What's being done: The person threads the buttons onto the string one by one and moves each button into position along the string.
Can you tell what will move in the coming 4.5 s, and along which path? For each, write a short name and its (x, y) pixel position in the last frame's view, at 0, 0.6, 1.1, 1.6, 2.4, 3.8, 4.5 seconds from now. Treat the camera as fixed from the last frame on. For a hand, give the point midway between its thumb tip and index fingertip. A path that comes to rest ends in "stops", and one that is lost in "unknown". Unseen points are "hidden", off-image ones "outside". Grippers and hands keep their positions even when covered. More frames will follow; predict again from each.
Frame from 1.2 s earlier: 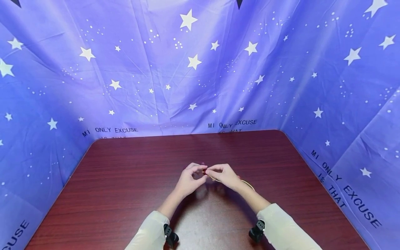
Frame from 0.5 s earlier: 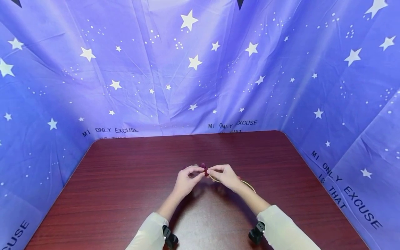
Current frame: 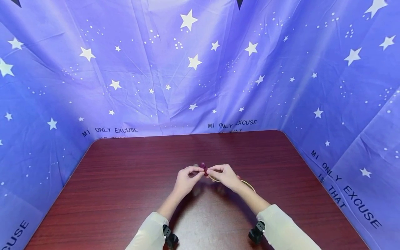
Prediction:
yellow string: (242, 181) (244, 182) (245, 183) (204, 175) (206, 173) (211, 172) (212, 173)
dark red button: (206, 172) (205, 171) (206, 173) (208, 173) (212, 172) (220, 171) (221, 171)
right hand: (209, 173) (208, 175) (208, 176) (209, 176) (214, 174) (221, 173) (222, 174)

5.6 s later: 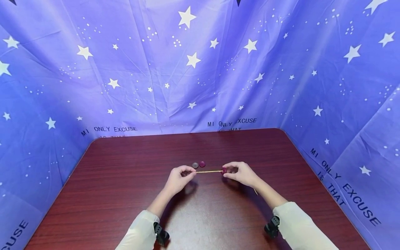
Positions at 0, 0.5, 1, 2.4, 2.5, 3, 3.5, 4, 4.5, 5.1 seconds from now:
yellow string: (216, 172) (217, 172) (218, 172) (219, 173) (219, 173) (220, 175) (220, 176) (221, 176) (219, 176) (206, 178)
dark red button: (224, 170) (226, 170) (228, 171) (230, 172) (230, 171) (231, 173) (231, 174) (231, 174) hidden hidden
right hand: (226, 173) (228, 173) (231, 173) (232, 174) (232, 174) (233, 175) (233, 176) (232, 176) (227, 171) (214, 174)

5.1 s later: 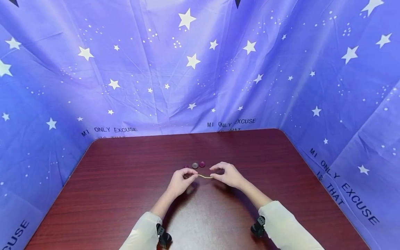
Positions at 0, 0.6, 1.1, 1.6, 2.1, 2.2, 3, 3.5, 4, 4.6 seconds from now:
yellow string: (206, 178) (243, 180) stops
left hand: (200, 176) (202, 177) (202, 177) (202, 177) (202, 176) (202, 176) (196, 170) (193, 167) (189, 168) (189, 168)
right hand: (213, 174) (204, 176) (202, 177) (202, 177) (203, 176) (203, 176) (205, 173) stops

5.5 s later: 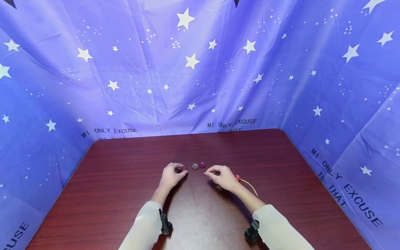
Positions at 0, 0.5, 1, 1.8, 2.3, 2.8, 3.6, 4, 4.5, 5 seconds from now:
dark red button: (184, 169) (185, 168) (188, 169) (194, 171) (198, 172) (200, 173) stops
left hand: (187, 171) (189, 169) (192, 171) (197, 173) (200, 174) (202, 174) (203, 175) stops

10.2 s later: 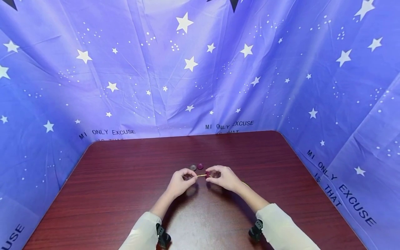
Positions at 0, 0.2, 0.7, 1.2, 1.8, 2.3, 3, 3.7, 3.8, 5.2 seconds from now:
yellow string: (202, 176) (202, 176) (204, 175) (207, 174) (209, 173) (211, 173) (213, 173) (214, 173) stops
dark red button: (208, 175) (209, 175) (211, 174) (215, 173) (219, 172) (220, 172) (223, 171) (225, 171) stops
right hand: (209, 176) (210, 176) (213, 176) (217, 175) (220, 174) (222, 174) (225, 174) (227, 173) stops

